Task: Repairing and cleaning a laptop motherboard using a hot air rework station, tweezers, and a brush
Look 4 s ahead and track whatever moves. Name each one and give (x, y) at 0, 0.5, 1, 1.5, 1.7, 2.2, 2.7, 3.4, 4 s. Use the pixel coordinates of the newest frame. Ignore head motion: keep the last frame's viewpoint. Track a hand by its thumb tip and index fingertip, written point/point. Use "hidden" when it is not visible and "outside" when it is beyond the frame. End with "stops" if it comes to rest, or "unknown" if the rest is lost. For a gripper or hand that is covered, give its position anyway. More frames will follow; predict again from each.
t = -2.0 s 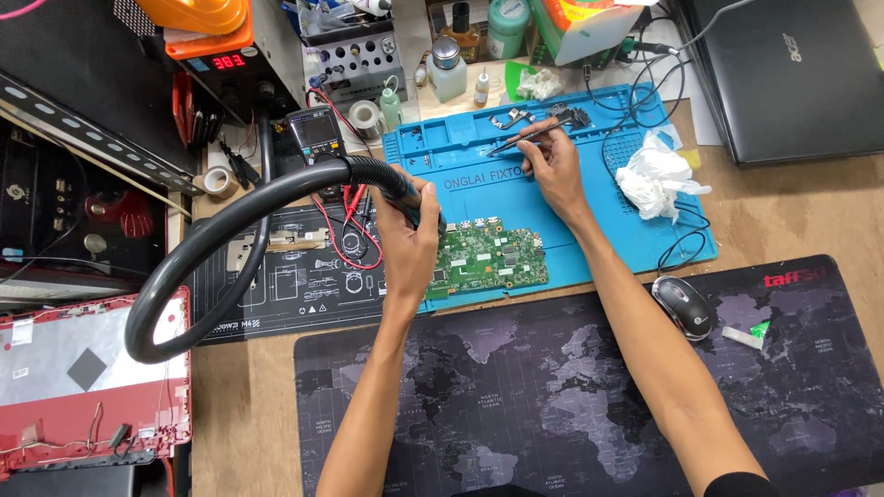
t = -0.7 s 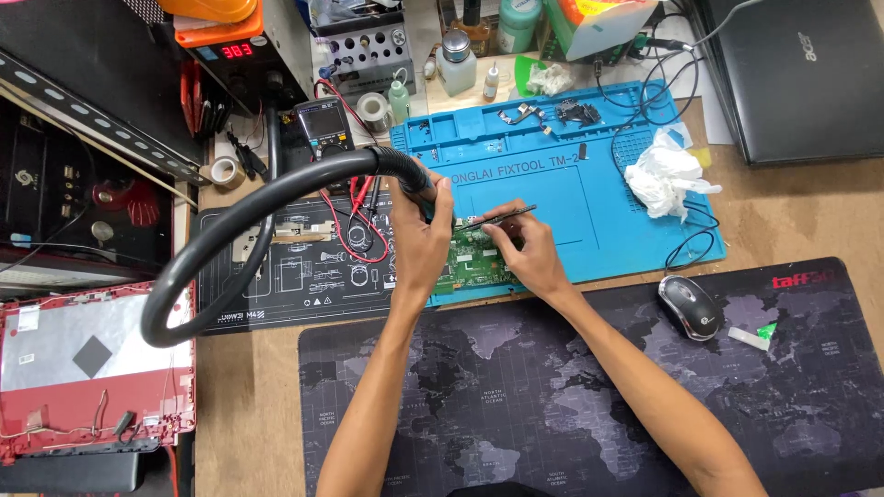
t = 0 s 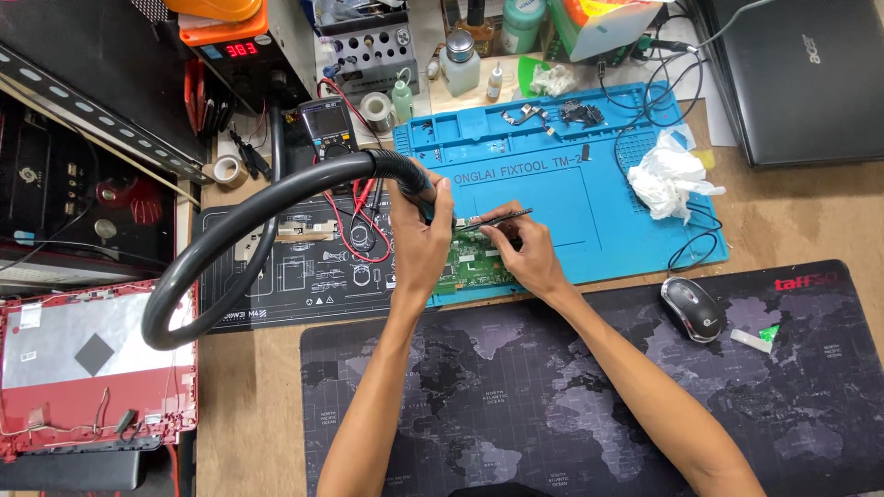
black hot air gun with hose: (424, 196) (395, 217) (392, 256) (394, 254) (395, 253) (385, 256) (412, 247) (356, 259) (219, 263)
metal tweezers: (495, 218) (539, 165) (539, 135) (539, 136) (539, 137) (568, 131) (555, 194) stops
left hand: (443, 183)/(439, 175) (412, 197)/(402, 191) (397, 232)/(379, 240) (395, 228)/(377, 235) (398, 228)/(379, 235) (383, 230)/(367, 238) (381, 262)/(397, 225) (406, 355)/(380, 308) (238, 303)/(202, 286)
right hand: (481, 228)/(477, 222) (525, 171)/(524, 166) (535, 140)/(534, 133) (536, 142)/(535, 135) (536, 142)/(535, 136) (555, 137)/(555, 129) (549, 210)/(553, 193) (374, 256)/(355, 269) (268, 364)/(244, 339)

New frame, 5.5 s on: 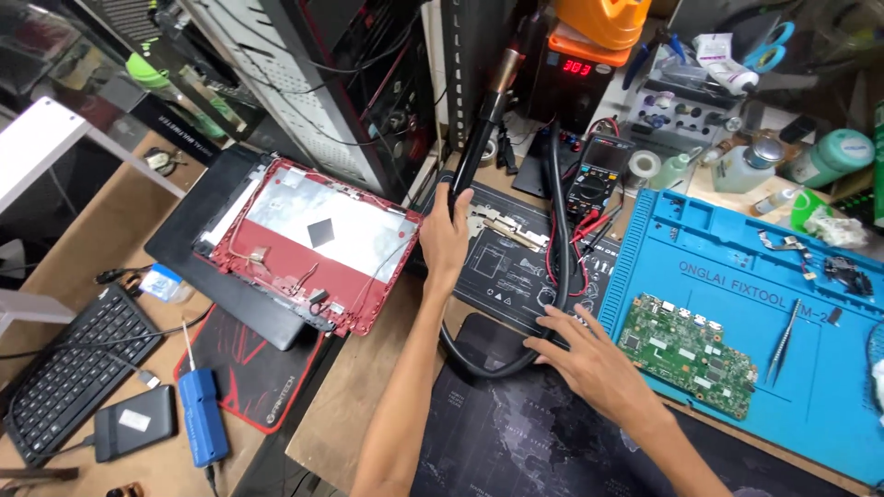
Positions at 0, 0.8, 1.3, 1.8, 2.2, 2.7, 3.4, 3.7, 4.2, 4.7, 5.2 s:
black hot air gun with hose: (474, 149) (527, 56) (550, 61) stops
metal tweezers: (783, 340) (783, 340) (783, 340) (783, 340) (794, 326) (778, 232) (727, 142) hidden hidden hidden hidden
crumpled white tissue: (879, 387) (879, 387) (879, 387) (879, 387) (879, 387) (879, 387) (879, 387) (879, 387) (879, 387) outside (795, 372)
left hand: (467, 194)/(454, 185) (520, 82)/(512, 68) (574, 201)/(598, 193) (629, 270)/(646, 271) (625, 270)/(645, 272) (625, 270)/(645, 268) (629, 270)/(648, 266) (630, 272)/(643, 267) (633, 277)/(650, 273) (635, 286)/(651, 284) (639, 288)/(652, 283)
right hand: (541, 363)/(528, 341) (508, 342)/(502, 312) (516, 347)/(513, 331) (775, 338)/(805, 324) (792, 341)/(787, 323) (775, 230)/(775, 222) (719, 140)/(721, 131) (718, 133)/(757, 110) (718, 263)/(720, 262) outside (839, 379)/(848, 365)

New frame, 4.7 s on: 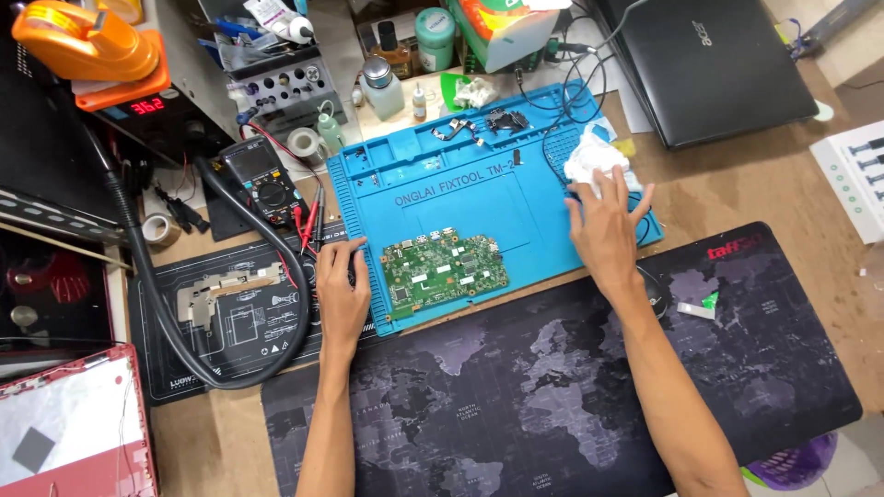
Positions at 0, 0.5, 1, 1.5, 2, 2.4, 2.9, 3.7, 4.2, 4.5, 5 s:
crumpled white tissue: (597, 162) (526, 214) (516, 215) (413, 248) (415, 254) (422, 246) (406, 251) (394, 254) (394, 249) (396, 263) (363, 260)
left hand: (358, 254)/(368, 242) (360, 254)/(367, 242) (400, 283)/(375, 251) (403, 289)/(371, 248) (402, 290)/(369, 249) (408, 296)/(370, 248) (413, 299)/(371, 245) (419, 305)/(369, 247) (416, 302)/(369, 248) (414, 299)/(367, 245) (355, 279)/(351, 291)
right hand: (569, 201)/(572, 191) (527, 210)/(523, 197) (524, 230)/(511, 214) (422, 255)/(406, 252) (430, 258)/(416, 262) (435, 256)/(418, 250) (414, 266)/(402, 262) (407, 265)/(394, 255) (406, 261)/(394, 251) (409, 268)/(405, 268) (314, 149)/(305, 153)

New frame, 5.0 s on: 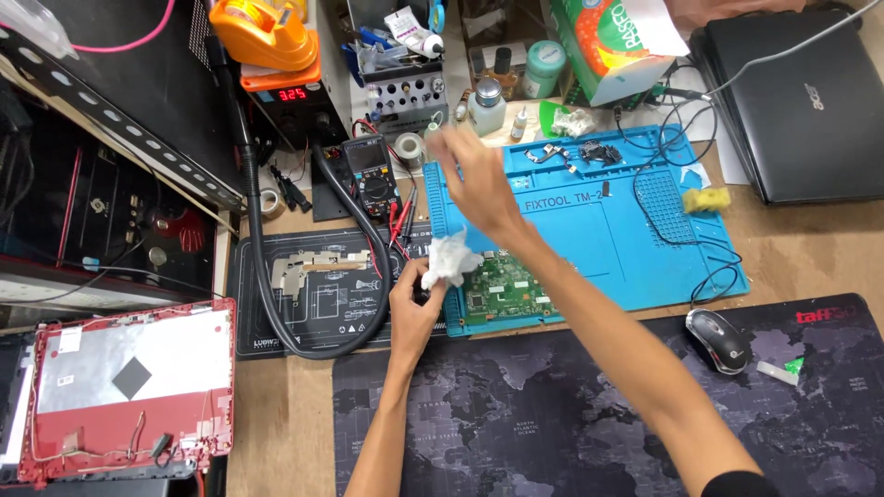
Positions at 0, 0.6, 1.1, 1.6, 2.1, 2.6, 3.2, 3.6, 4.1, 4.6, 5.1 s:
crumpled white tissue: (450, 260) (451, 260) (453, 269) (428, 286) (430, 277) (428, 270) (482, 269) (486, 264) (487, 264) (454, 257) (446, 259)
purple-blue toothbrush: hidden (368, 70) (479, 58) (580, 198) (521, 270) (501, 291) (535, 280) (534, 279) (533, 279) (531, 280) (500, 287)
left hand: (442, 275)/(435, 285) (447, 280)/(448, 268) (439, 279)/(434, 274) (431, 280)/(424, 285) (431, 275)/(424, 271) (418, 273)/(422, 260) (468, 286)/(485, 255) (491, 288)/(480, 248) (488, 285)/(480, 247) (432, 277)/(449, 246) (444, 272)/(437, 244)
right hand: (436, 150)/(426, 152) (377, 82)/(370, 82) (493, 41)/(497, 24) (569, 199)/(560, 201) (536, 292)/(519, 262) (523, 309)/(498, 296) (552, 300)/(534, 286) (551, 300)/(534, 287) (546, 301)/(531, 286) (548, 304)/(532, 289) (525, 307)/(499, 292)

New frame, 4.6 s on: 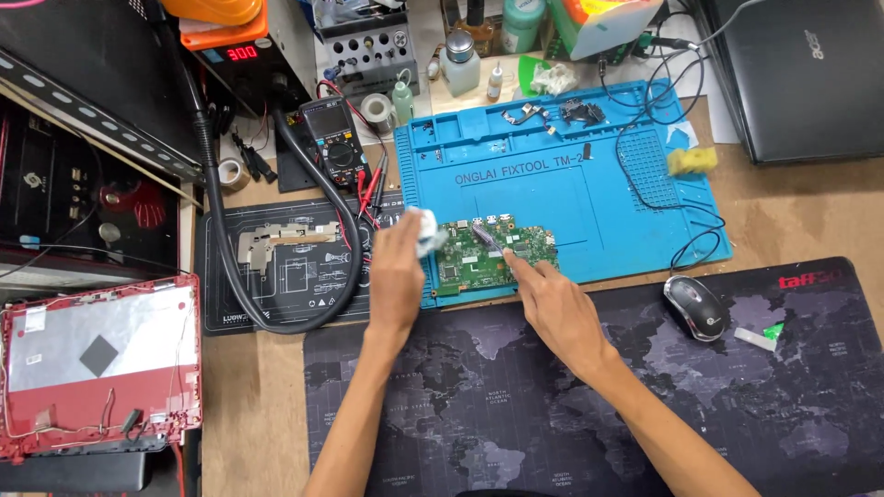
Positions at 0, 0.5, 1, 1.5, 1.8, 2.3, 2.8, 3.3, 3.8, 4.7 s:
crumpled white tissue: (427, 231) (418, 232) (410, 234) (466, 239) (465, 234) (468, 237) (407, 234) (412, 237) (432, 240) (480, 238)
purple-blue toothbrush: (506, 253) (474, 261) (489, 247) (510, 258) (506, 254) (506, 255) (494, 256) (480, 244) (499, 259) (516, 251)
left hand: (405, 252)/(421, 218) (417, 246)/(408, 217) (397, 252)/(408, 223) (444, 258)/(458, 239) (445, 247)/(456, 230) (453, 244)/(460, 234) (407, 245)/(408, 227) (415, 241)/(417, 230) (424, 256)/(431, 237) (465, 250)/(475, 239)
right hand: (522, 277)/(507, 262) (499, 280)/(473, 265) (512, 274)/(486, 255) (523, 273)/(507, 258) (522, 272)/(507, 259) (519, 275)/(506, 262) (509, 281)/(492, 261) (501, 266)/(479, 251) (521, 283)/(494, 266) (531, 271)/(515, 255)

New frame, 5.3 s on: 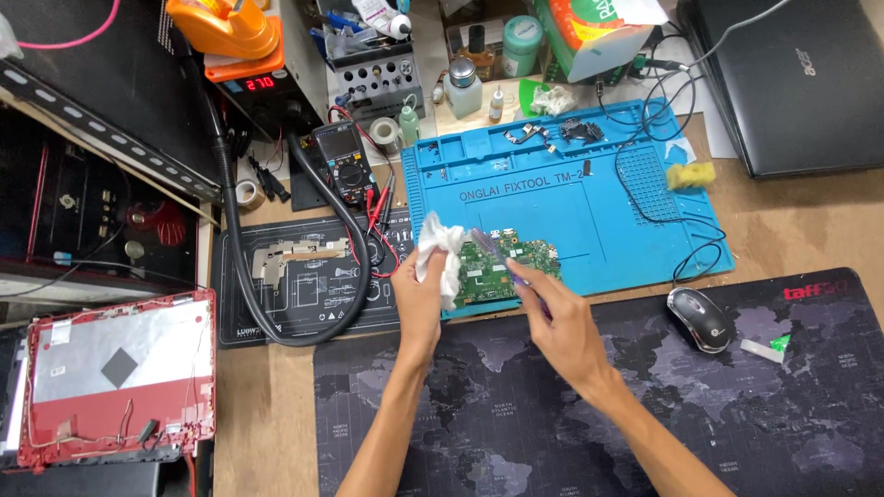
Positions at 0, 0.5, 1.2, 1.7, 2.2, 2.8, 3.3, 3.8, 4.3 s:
crumpled white tissue: (441, 253) (464, 278) (443, 262) (424, 252) (472, 248) (471, 249) (470, 251) stops
purple-blue toothbrush: (508, 265) (489, 274) (483, 270) (558, 236) (560, 238) (556, 244) stops
left hand: (451, 251)/(453, 253) (462, 262)/(468, 271) (446, 248)/(449, 249) (422, 246)/(426, 231) (459, 269)/(464, 259) (456, 273)/(464, 261) (462, 277)/(463, 249) (474, 284)/(467, 252) (473, 284)/(468, 252)
right hand: (523, 294)/(504, 270) (505, 301)/(488, 280) (496, 293)/(478, 266) (571, 259)/(563, 236) (572, 261)/(564, 239) (565, 266)/(556, 243) stops

